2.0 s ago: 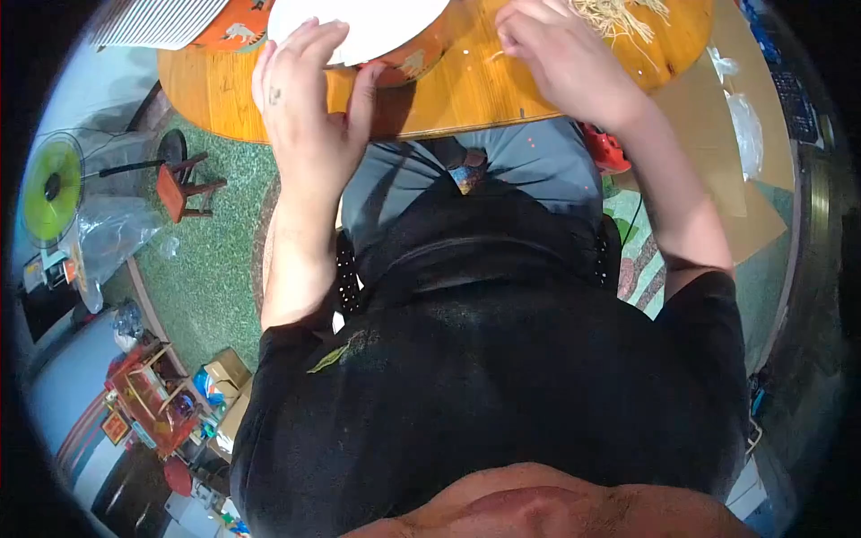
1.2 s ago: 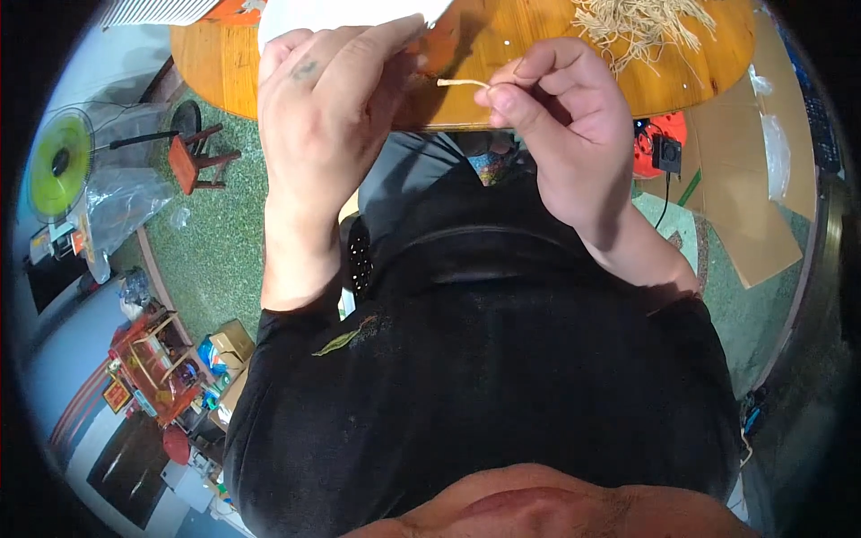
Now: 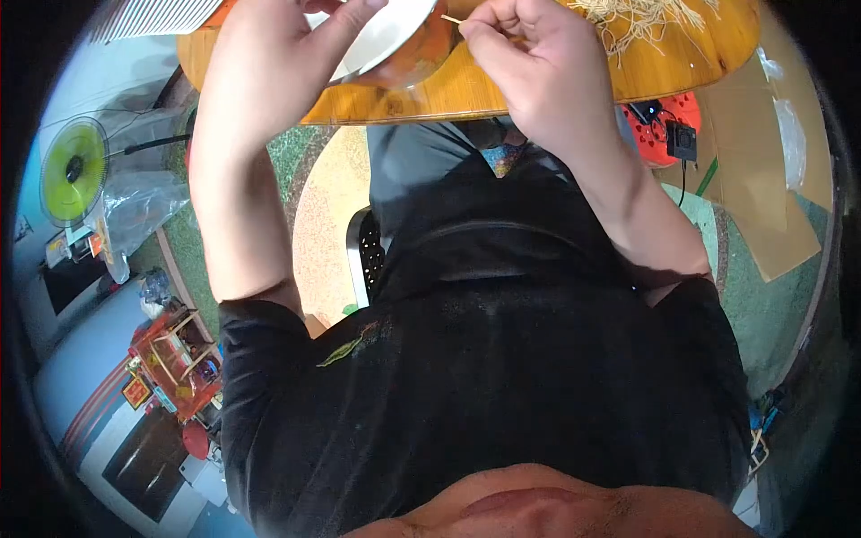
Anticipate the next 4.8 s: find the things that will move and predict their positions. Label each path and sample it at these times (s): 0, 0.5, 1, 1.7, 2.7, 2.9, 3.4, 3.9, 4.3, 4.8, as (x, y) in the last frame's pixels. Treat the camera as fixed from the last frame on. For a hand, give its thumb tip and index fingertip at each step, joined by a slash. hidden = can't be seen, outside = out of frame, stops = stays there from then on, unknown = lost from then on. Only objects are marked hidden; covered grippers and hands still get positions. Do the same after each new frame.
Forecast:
orange paper bucket with white interior: (385, 35) (392, 49) (391, 48) (401, 36) (442, 33) (442, 35) (470, 51) (466, 38) (463, 48) (456, 41)
beige piece of string: (455, 20) (438, 16) (422, 13) (432, 32) (458, 29) (458, 33) (455, 38) (462, 35) (449, 32) (459, 35)
left hand: outside (409, 25)/(423, 5) (406, 26)/(413, 19) (368, 21)/(384, 0) (431, 47)/(427, 8) (435, 54)/(422, 17) (462, 54)/(455, 53) (455, 56)/(449, 50) (456, 52)/(448, 49) (455, 43)/(451, 42)
right hand: (474, 28)/(478, 37) (453, 24)/(457, 32) (439, 22)/(446, 30) (448, 40)/(455, 49) (494, 0)/(486, 2) outside/(488, 6) (469, 7)/outside (484, 85)/(498, 40) (467, 74)/(480, 36) (486, 69)/(505, 63)

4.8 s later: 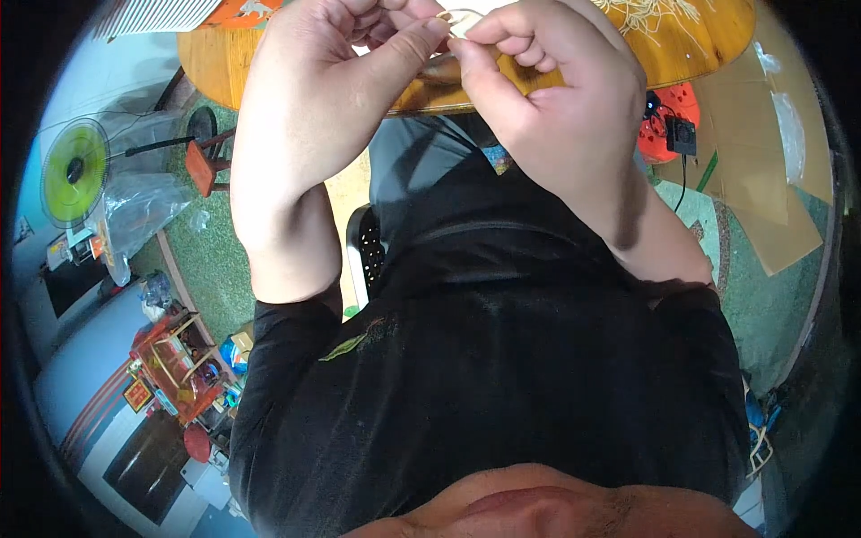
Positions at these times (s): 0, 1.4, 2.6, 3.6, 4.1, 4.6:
beige piece of string: (457, 16) (457, 35) (446, 46) (451, 65) (450, 19) (462, 26)
left hand: (453, 26)/(450, 25) (445, 49)/(440, 35) (428, 101)/(407, 66) (446, 16)/(448, 20) (425, 27)/(433, 13) (474, 25)/outside
right hand: (484, 48)/(503, 40) (486, 52)/(477, 49) outside (468, 59)/(468, 54) (470, 46)/(454, 37) (484, 34)/(487, 41)

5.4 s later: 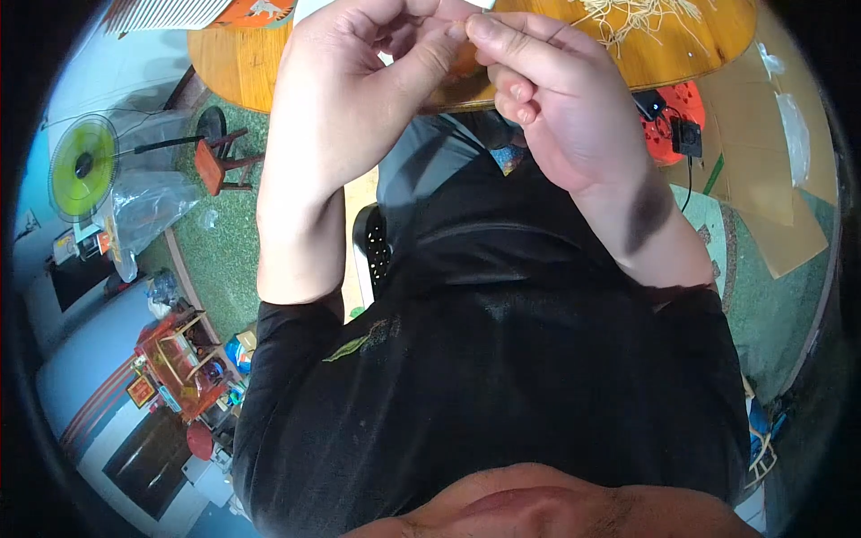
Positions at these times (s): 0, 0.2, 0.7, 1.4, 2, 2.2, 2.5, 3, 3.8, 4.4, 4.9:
orange paper bucket with white interior: (437, 20) (437, 20) (437, 20) (437, 20) (437, 20) (437, 20) (437, 20) (437, 20) outside (364, 8) (361, 15)
beige piece of string: (464, 27) (463, 24) (466, 27) (471, 28) (474, 48) (479, 41) (490, 66) (450, 45) outside outside (510, 33)
left hand: (490, 32)/(498, 22) (450, 37)/(461, 25) (445, 23)/(446, 6) (455, 18)/(455, 28) (422, 11)/(409, 5) (407, 14)/outside (448, 50)/(444, 38) (314, 56)/(316, 47) (419, 45)/(377, 4) (430, 59)/(412, 20) (469, 50)/(462, 16)
right hand: (485, 24)/(461, 28) (485, 13)/(469, 32) (488, 34)/(509, 26) (491, 39)/(493, 23) (504, 80)/(513, 74) (517, 58)/(526, 50) (491, 77)/(493, 74) (559, 70)/(554, 40) unknown

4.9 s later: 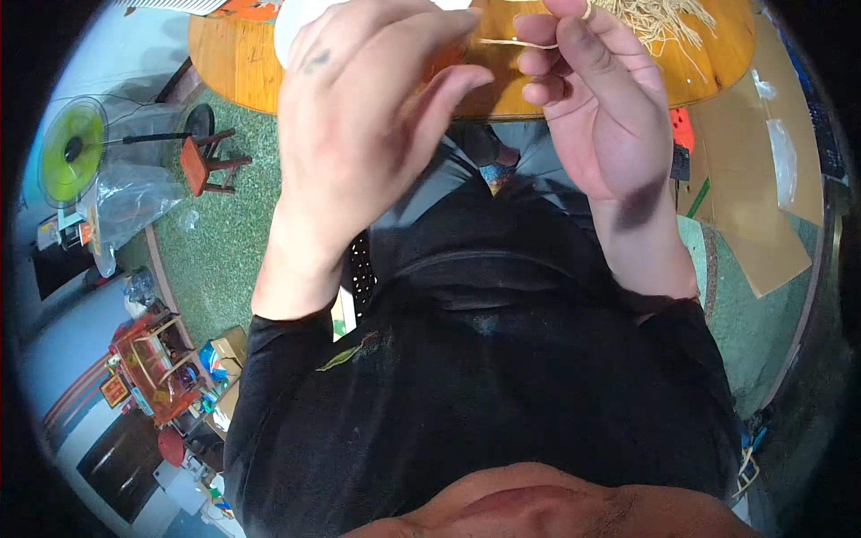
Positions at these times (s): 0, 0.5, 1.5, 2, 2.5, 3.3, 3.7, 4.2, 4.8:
orange paper bucket with white interior: (377, 11) (377, 11) (409, 54) (410, 59) (424, 41) (430, 53) (419, 55) (432, 58) (430, 51)
beige piece of string: (525, 44) (478, 80) (445, 53) (446, 46) (485, 22) (471, 28) (462, 31) (451, 35) (458, 23)
left hand: (481, 58)/(480, 22) (444, 73)/(462, 57) (418, 32)/(422, 23) (429, 50)/(435, 49) (419, 29)/(418, 22) (429, 30)/(430, 18) (486, 50)/(468, 19) (428, 32)/(432, 14) (439, 7)/(453, 27)
right hand: (584, 21)/(548, 6) (530, 81)/(554, 43) (465, 63)/(477, 56) (454, 59)/(471, 53) outside/(571, 0) (469, 30)/(493, 29) (476, 28)/(504, 15) (455, 42)/(478, 30) (490, 23)/(527, 22)

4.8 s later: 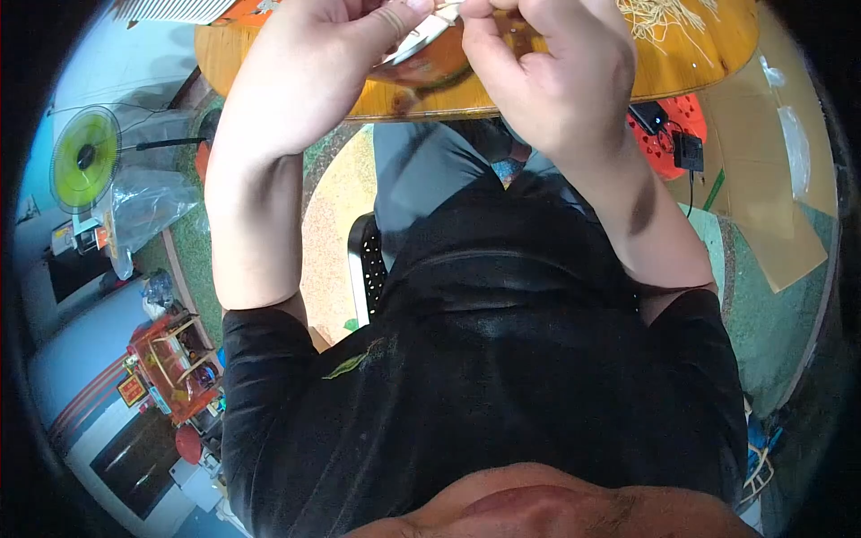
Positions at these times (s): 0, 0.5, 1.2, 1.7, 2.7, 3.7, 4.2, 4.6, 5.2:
orange paper bucket with white interior: (420, 43) (411, 46) (421, 36) (409, 27) (420, 31) (437, 33) (425, 24) (429, 41) (418, 35)
beige piece of string: (444, 13) (439, 14) (440, 21) outside (456, 12) (473, 16) (469, 29) (448, 24) (438, 1)
left hand: outside/(441, 18) outside/(456, 5) outside outside outside (447, 10)/outside outside/(404, 9) (453, 6)/(457, 6) outside
right hand: (475, 10)/(509, 4) (464, 23)/(488, 10) (458, 39)/(456, 37) outside outside (509, 16)/(513, 2) (471, 58)/(468, 37) (448, 28)/(457, 15) (453, 20)/(459, 17)

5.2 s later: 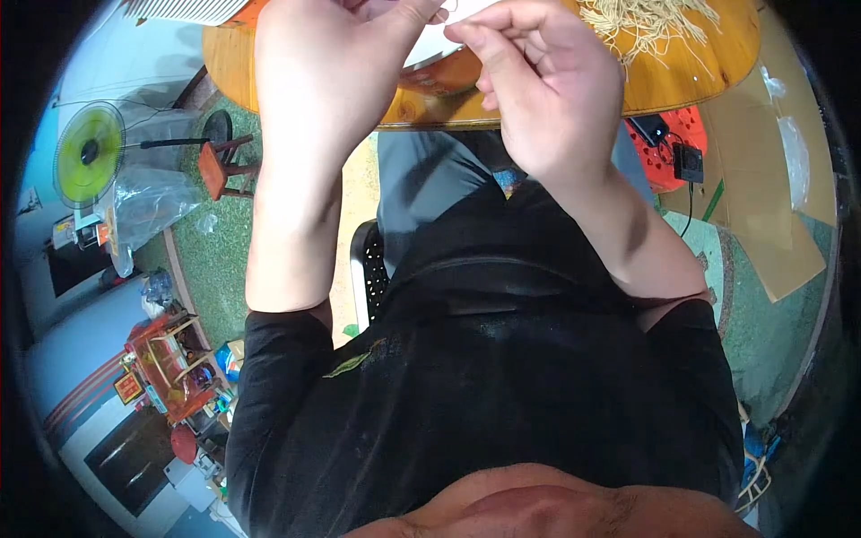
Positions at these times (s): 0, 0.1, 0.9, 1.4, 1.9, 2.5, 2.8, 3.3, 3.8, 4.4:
orange paper bucket with white interior: (430, 46) (426, 48) (443, 65) (458, 77) (464, 66) (394, 3) (394, 3) (394, 3) (557, 11) hidden
beige piece of string: (452, 13) (449, 15) (484, 31) (507, 43) (501, 42) (493, 35) (508, 29) (531, 39) outside hidden
left hand: outside outside outside (487, 58)/outside (475, 42)/outside (461, 21)/outside (442, 33)/(453, 18) (491, 120)/(489, 89) (444, 99)/(441, 76) (258, 11)/(164, 27)
right hand: (466, 33)/(473, 30) (469, 20)/(472, 28) (482, 27)/(472, 36) (510, 52)/(498, 47) (516, 50)/(514, 40) (502, 48)/(512, 46) (519, 62)/(526, 48) (551, 64)/(556, 48) (602, 153)/(643, 44) unknown

